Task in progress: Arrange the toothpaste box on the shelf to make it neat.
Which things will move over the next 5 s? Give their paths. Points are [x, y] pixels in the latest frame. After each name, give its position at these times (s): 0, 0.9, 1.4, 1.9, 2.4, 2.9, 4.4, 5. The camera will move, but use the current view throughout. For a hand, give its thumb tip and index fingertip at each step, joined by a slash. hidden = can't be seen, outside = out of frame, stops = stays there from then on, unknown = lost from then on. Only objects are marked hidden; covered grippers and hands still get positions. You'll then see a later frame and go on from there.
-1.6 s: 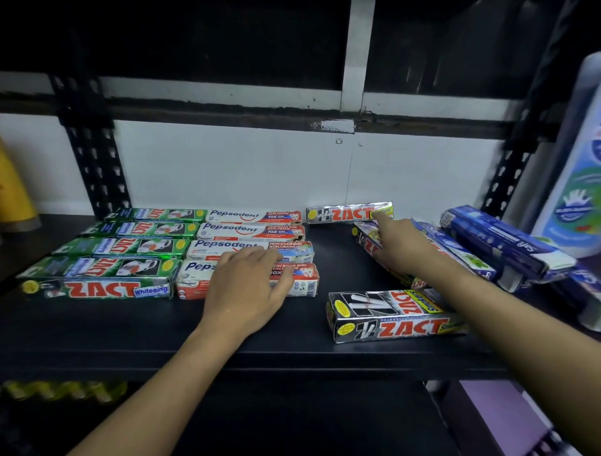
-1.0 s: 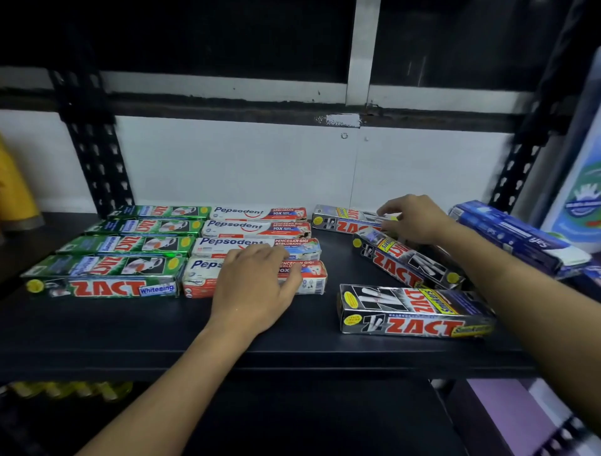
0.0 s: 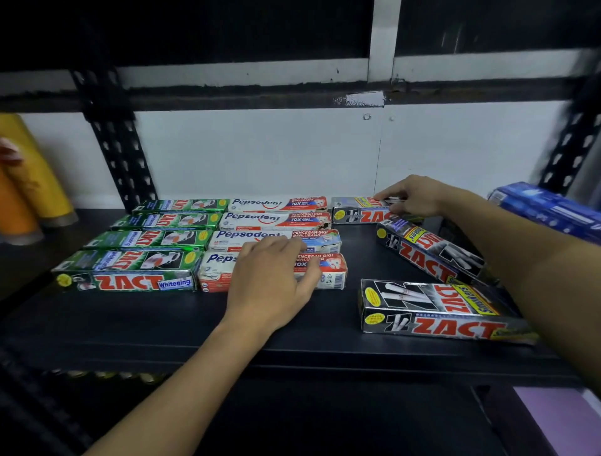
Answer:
black and silver Zact Smokers toothpaste box: [435, 254] [435, 254] [446, 262] [414, 248] [400, 236] [384, 228] [390, 225] [390, 225]
black and silver Zact Smokers toothpaste box: [509, 264] [509, 264] [509, 264] hidden hidden hidden [563, 295] [500, 287]
right hand: [392, 205]/[376, 196] [393, 203]/[387, 191] [429, 259]/[427, 236] [407, 249]/[402, 218] [409, 230]/[388, 209] [399, 224]/[383, 206] [494, 258]/[491, 245] [465, 273]/[446, 230]

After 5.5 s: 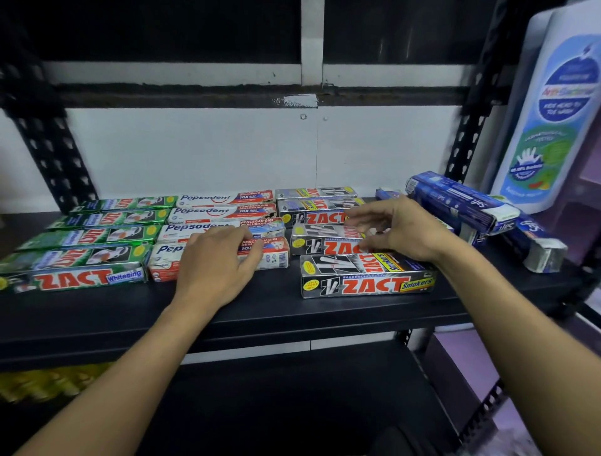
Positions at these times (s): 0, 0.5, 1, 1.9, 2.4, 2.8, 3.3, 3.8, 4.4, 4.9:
black and silver Zact Smokers toothpaste box: [344, 240] [345, 237] [349, 233] [366, 195] [357, 239] [354, 239] [355, 232] [336, 227] stops
right hand: [360, 248]/[347, 215] [359, 242]/[369, 217] [387, 238]/[383, 210] [370, 157]/[378, 137] [337, 221]/[328, 211] [356, 241]/[348, 230] [359, 236]/[353, 219] [345, 231]/[333, 214] [344, 230]/[332, 216] [340, 215]/[342, 201]

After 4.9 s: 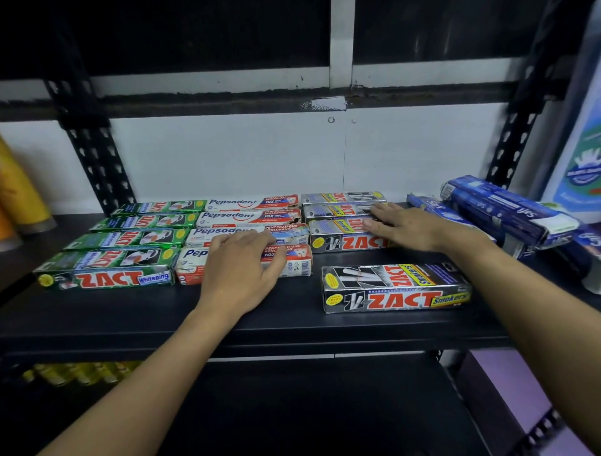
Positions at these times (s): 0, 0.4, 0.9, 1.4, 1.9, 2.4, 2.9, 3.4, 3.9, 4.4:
black and silver Zact Smokers toothpaste box: [395, 288] [395, 288] [395, 288] [394, 287] [421, 274] [428, 288] [402, 279] [375, 256] stops
left hand: [283, 247]/[276, 242] [284, 246]/[276, 242] [284, 246]/[276, 242] [285, 247]/[277, 243] [287, 250]/[277, 245] [286, 248]/[276, 245] [289, 256]/[278, 248] stops
right hand: [366, 223]/[369, 207] [365, 228]/[370, 205] [375, 240]/[361, 212] [397, 309]/[382, 265] [424, 288]/[428, 258] [455, 315]/[444, 291] [389, 294]/[397, 264] [342, 265]/[354, 241] [351, 263]/[362, 233] [356, 262]/[367, 235]

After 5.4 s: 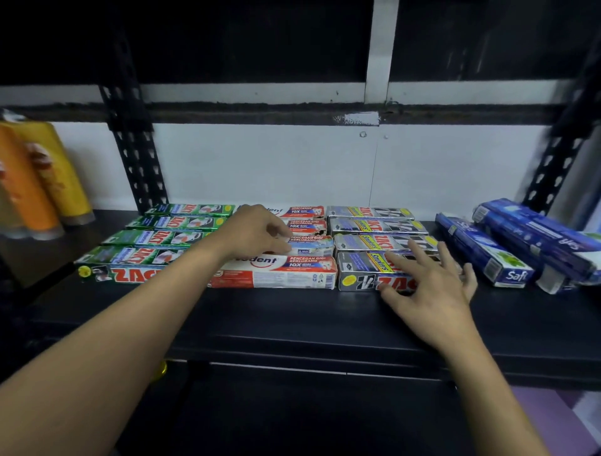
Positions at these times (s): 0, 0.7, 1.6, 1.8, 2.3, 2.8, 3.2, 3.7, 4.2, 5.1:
large blue Safi toothpaste box: [545, 240] [545, 240] [545, 240] [545, 240] [545, 240] [556, 239] [563, 245] [582, 306] [507, 310] [511, 310]
blue Safi toothpaste box with mint leaf: [533, 267] [533, 267] [533, 267] [533, 267] [533, 267] [533, 267] [533, 267] [533, 267] [533, 267] [555, 256]
left hand: [293, 250]/[291, 237] [282, 250]/[285, 237] [296, 238]/[294, 226] [349, 246]/[343, 237] [381, 279]/[373, 257] [447, 280]/[426, 244] [439, 278]/[423, 252] [421, 269]/[414, 253] [432, 268]/[417, 258] [443, 273]/[419, 256]
right hand: [381, 284]/[385, 252] [380, 281]/[385, 251] [380, 280]/[385, 250] [380, 280]/[386, 248] [433, 280]/[445, 257] [562, 247]/[573, 221] [576, 255]/[581, 232] outside [574, 327]/[543, 295] [572, 261]/[556, 247]

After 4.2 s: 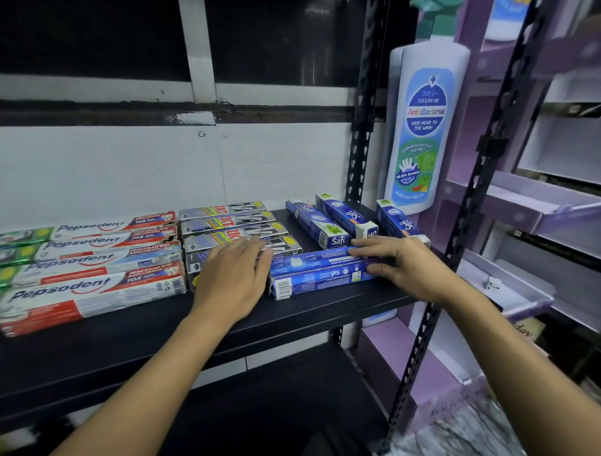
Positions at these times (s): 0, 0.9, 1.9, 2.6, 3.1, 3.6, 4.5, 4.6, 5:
blue Safi toothpaste box with mint leaf: [317, 225] [317, 225] [317, 225] [311, 196] [312, 205] [307, 208] [302, 206] [302, 205] [301, 200]
blue Safi toothpaste box with mint leaf: [347, 216] [358, 221] [371, 233] stops
left hand: [269, 250]/[262, 245] [276, 252]/[263, 242] [276, 254]/[263, 242] [274, 250]/[265, 239] [285, 221]/[259, 208] [283, 229]/[261, 209] stops
right hand: [367, 270]/[346, 252] [366, 222]/[360, 215] [313, 210]/[318, 204] [297, 195]/[301, 183] [321, 204]/[302, 191] [301, 215]/[292, 197] [296, 211]/[287, 193] [296, 211]/[286, 193] [306, 206]/[298, 186]

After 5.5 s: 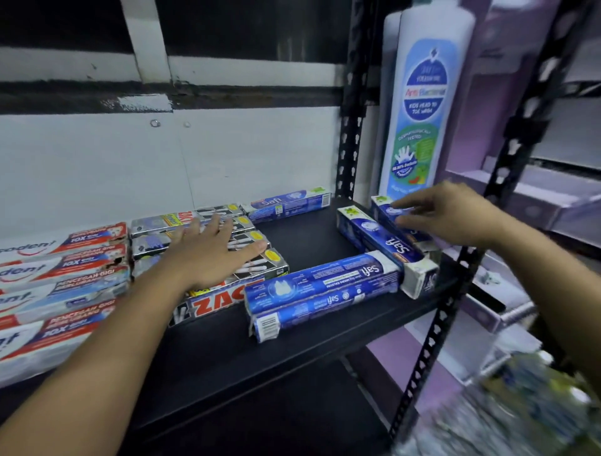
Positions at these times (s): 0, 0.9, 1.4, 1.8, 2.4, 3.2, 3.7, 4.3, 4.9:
blue Safi toothpaste box with mint leaf: [386, 249] [386, 249] [381, 249] [376, 248] [406, 248] [396, 242] stops
blue Safi toothpaste box with orange patch: [404, 226] [381, 199] [315, 227] [314, 230] [314, 230] [299, 236] [330, 236] [322, 237] [302, 224]
right hand: [397, 223]/[391, 209] [406, 178]/[399, 169] [318, 217]/[316, 210] [350, 221]/[341, 198] [402, 233]/[404, 224] [289, 228]/[292, 209] [332, 204]/[330, 202] [337, 250]/[314, 234] [295, 226]/[295, 207]

